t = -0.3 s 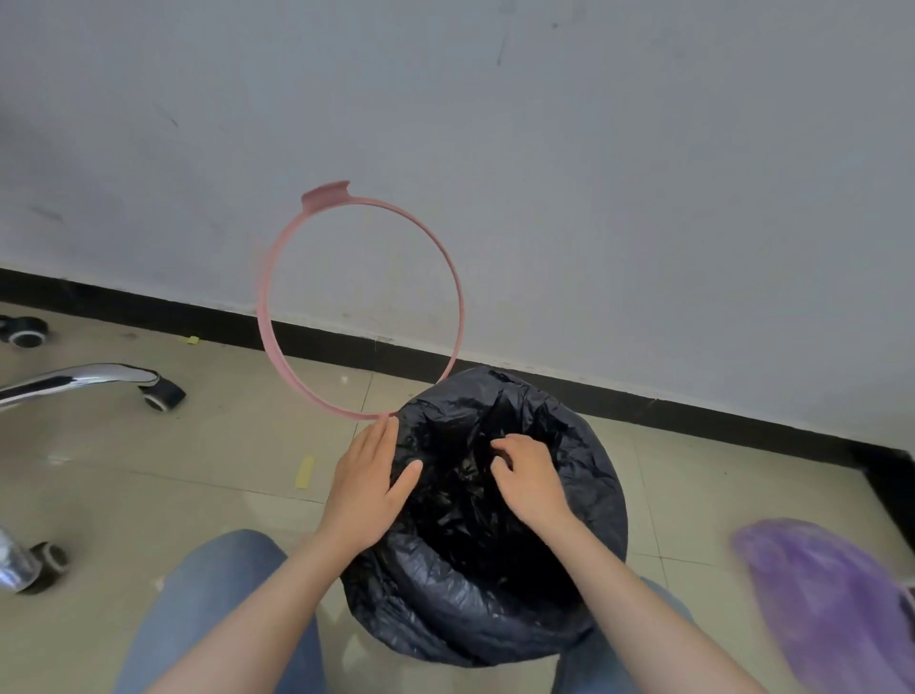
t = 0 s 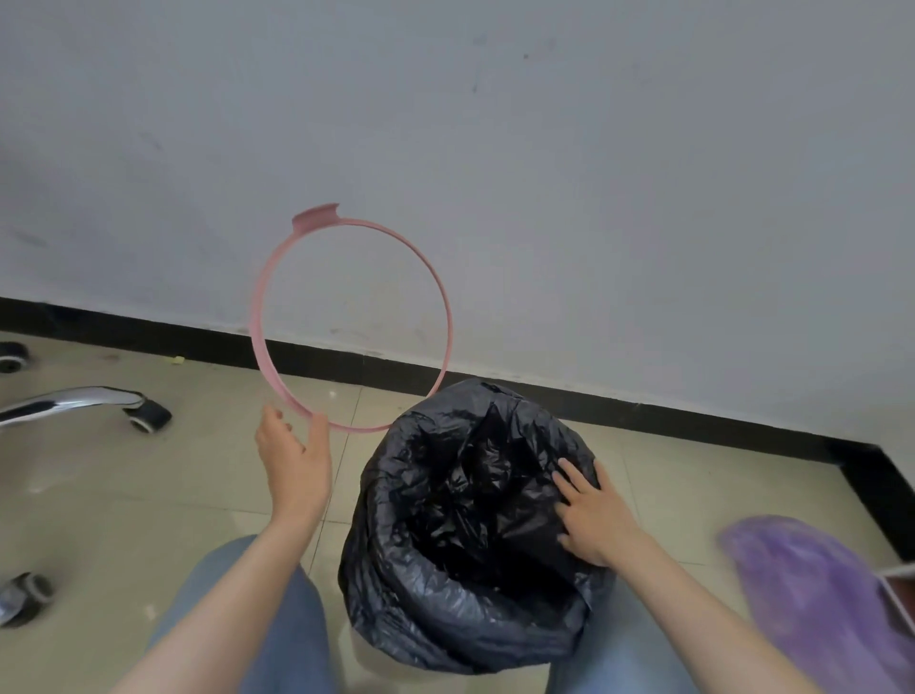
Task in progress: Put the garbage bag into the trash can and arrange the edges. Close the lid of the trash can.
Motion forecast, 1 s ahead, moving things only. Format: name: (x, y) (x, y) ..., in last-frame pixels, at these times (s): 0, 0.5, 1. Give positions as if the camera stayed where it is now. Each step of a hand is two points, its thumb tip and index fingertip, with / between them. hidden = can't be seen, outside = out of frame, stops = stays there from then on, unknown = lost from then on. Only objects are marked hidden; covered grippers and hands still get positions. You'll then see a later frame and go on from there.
pink ring lid: (352, 323) (355, 321) (440, 404)
trash can lined with black bag: (475, 525) (473, 526) (424, 459)
left hand: (317, 411)/(278, 393) (286, 347)/(232, 333) (417, 460)/(379, 394)
right hand: (551, 528)/(550, 494) (579, 492)/(608, 453) (557, 433)/(531, 433)

